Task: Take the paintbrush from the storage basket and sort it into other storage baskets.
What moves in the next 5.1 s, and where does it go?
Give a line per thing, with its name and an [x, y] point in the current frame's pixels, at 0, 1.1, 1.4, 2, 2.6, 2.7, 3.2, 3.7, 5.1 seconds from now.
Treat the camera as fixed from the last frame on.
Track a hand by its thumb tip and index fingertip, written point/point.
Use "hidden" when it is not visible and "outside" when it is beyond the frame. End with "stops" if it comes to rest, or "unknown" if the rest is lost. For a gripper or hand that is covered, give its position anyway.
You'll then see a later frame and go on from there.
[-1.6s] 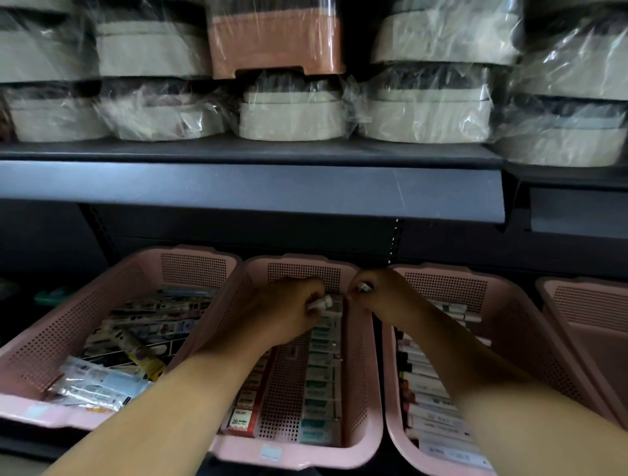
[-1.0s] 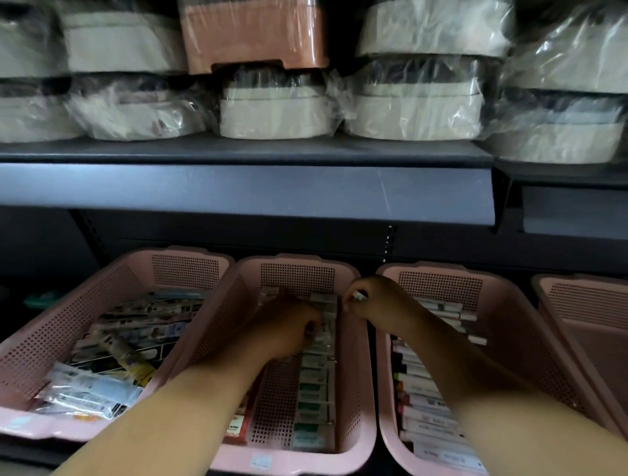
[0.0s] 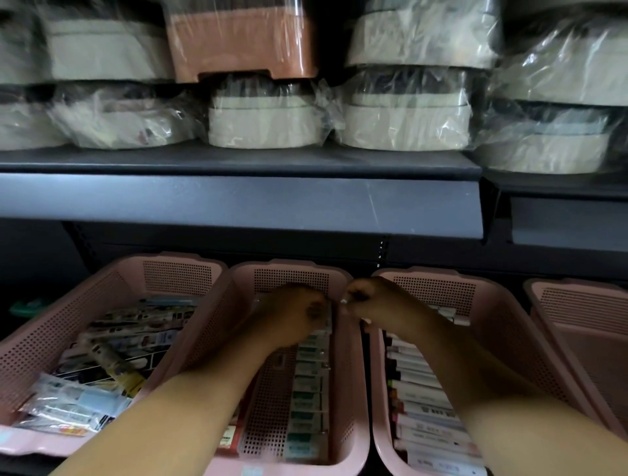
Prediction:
small white and green eraser pack: [348, 298] [328, 306] [318, 332] [316, 337] [316, 337] [315, 336] hidden hidden hidden
left hand: [326, 314]/[328, 313] [330, 314]/[331, 299] [318, 333]/[318, 326] [316, 335]/[321, 318] [313, 330]/[319, 324] [308, 331]/[315, 323] [306, 329]/[312, 323] [306, 329]/[316, 320] [337, 318]/[347, 306]
right hand: [342, 308]/[341, 304] [330, 295]/[328, 295] [337, 294]/[336, 297] [337, 299]/[337, 301] [331, 317]/[328, 312] [330, 319]/[327, 312] [330, 327]/[328, 324] [332, 329]/[329, 325] [366, 300]/[363, 298]

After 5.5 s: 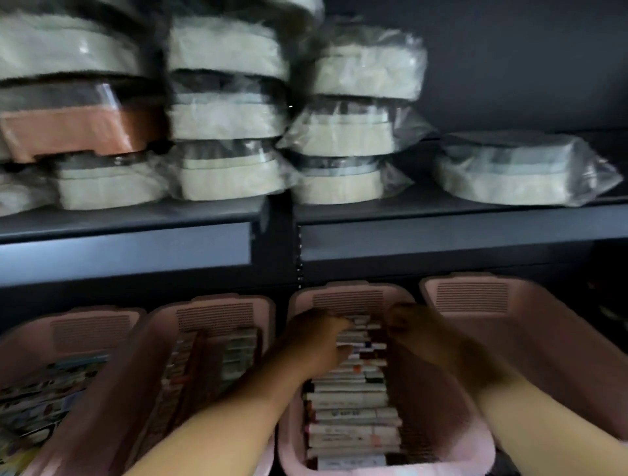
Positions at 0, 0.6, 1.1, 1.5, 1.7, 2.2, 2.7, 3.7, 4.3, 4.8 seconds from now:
bunch of white marker pens: [351, 391] [354, 388] [356, 397] [354, 400] [353, 392] [354, 388] [349, 377] [357, 398] stops
left hand: [355, 346]/[356, 324] [378, 339]/[364, 317] [377, 342]/[369, 322] [387, 345]/[371, 313] [402, 385]/[375, 334] [406, 391]/[380, 338] [415, 432]/[399, 360] [371, 337]/[357, 309] [364, 341]/[354, 308] [361, 342]/[356, 306]
right hand: [382, 329]/[391, 332] [365, 324]/[362, 321] [344, 310]/[347, 310] [354, 308]/[349, 320] [353, 309]/[352, 325] [351, 309]/[351, 317] [348, 310]/[349, 317] [351, 300]/[347, 314] [349, 304]/[343, 310] [343, 303]/[339, 305]

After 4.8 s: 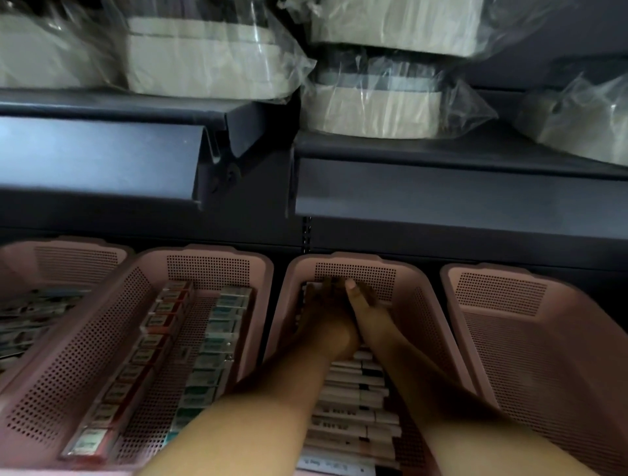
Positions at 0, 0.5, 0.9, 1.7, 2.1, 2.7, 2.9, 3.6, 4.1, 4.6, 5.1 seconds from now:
bunch of white marker pens: [351, 378] [350, 378] [346, 376] [340, 371] stops
left hand: [361, 323]/[362, 283] [361, 327]/[358, 281] [364, 324]/[359, 298] [353, 356]/[355, 306] [353, 360]/[353, 305] [367, 385]/[364, 328] [370, 394]/[362, 339] [370, 408]/[359, 348] [356, 409]/[354, 364] [355, 412]/[355, 380] [334, 382]/[336, 395]
right hand: [348, 278]/[343, 278] [343, 277]/[344, 276] [366, 266]/[356, 284] [342, 303]/[335, 300] [340, 316]/[340, 320] [347, 350]/[343, 354] [353, 350]/[350, 363] [360, 366]/[358, 382] [378, 375]/[369, 384] [386, 382]/[375, 384] [378, 388]/[368, 389]

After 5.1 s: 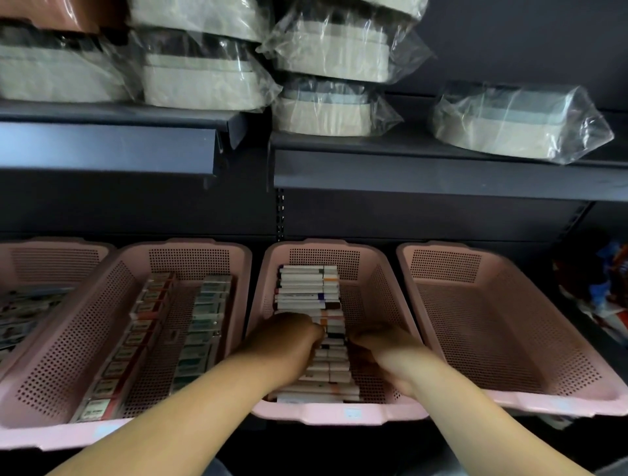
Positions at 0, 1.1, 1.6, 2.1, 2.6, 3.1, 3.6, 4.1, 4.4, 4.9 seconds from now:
bunch of white marker pens: [314, 329] [310, 326] [310, 327] [313, 336] [317, 338] [318, 343] [320, 344] [316, 338] [313, 331] [312, 331]
left hand: [311, 342]/[312, 352] [312, 390]/[308, 380] [313, 394]/[306, 382] [332, 312]/[332, 285] [344, 294]/[331, 264] [335, 297]/[332, 270] [334, 297]/[329, 271] [337, 294]/[332, 274] [340, 317]/[332, 289] [327, 334]/[330, 302]
right hand: [347, 342]/[339, 345] [364, 378]/[362, 390] [352, 394]/[354, 396] [345, 302]/[335, 308] [334, 254]/[323, 273] [328, 259]/[320, 268] [323, 261]/[319, 266] [333, 255]/[326, 276] [314, 272]/[312, 281] [307, 289]/[309, 288]

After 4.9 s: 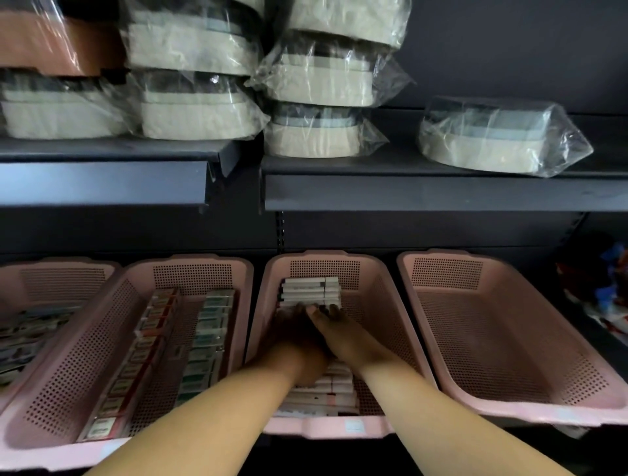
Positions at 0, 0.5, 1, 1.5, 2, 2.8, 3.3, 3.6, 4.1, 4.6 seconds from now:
left hand: [329, 347]/[332, 314] [345, 361]/[336, 321] [337, 381]/[329, 336] [322, 388]/[324, 377] [323, 406]/[323, 401] [324, 403]/[317, 399] [324, 359]/[322, 357] [334, 394]/[333, 318] [322, 388]/[328, 317] [327, 344]/[328, 305]
right hand: [307, 303]/[310, 301] [326, 322]/[320, 328] [332, 351]/[329, 359] [332, 364]/[338, 363] [361, 380]/[355, 397] [354, 383]/[354, 390] [339, 350]/[342, 368] [339, 390]/[342, 393] [341, 402]/[346, 404] [369, 386]/[362, 386]

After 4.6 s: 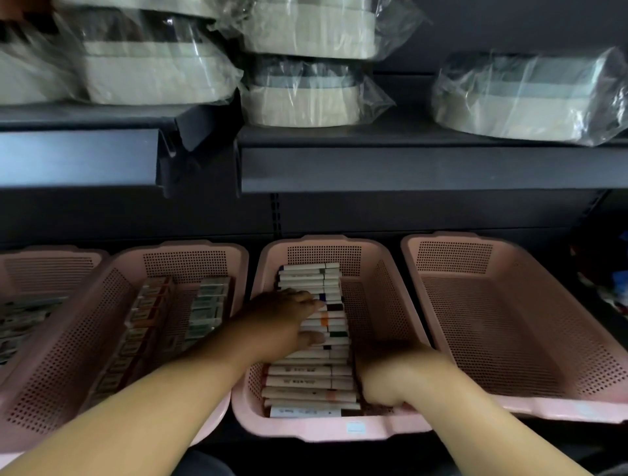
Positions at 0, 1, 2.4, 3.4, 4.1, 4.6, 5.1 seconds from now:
left hand: [326, 334]/[327, 293] [324, 328]/[324, 291] [335, 285]/[326, 263] [321, 280]/[319, 253] [176, 315]/[181, 319] [190, 289]/[185, 293] [181, 294]/[190, 289]
right hand: [370, 379]/[363, 378] [380, 388]/[369, 405] [355, 268]/[347, 276] [335, 257]/[332, 255] [225, 289]/[219, 287] [238, 283]/[235, 278] [237, 289]/[241, 287]

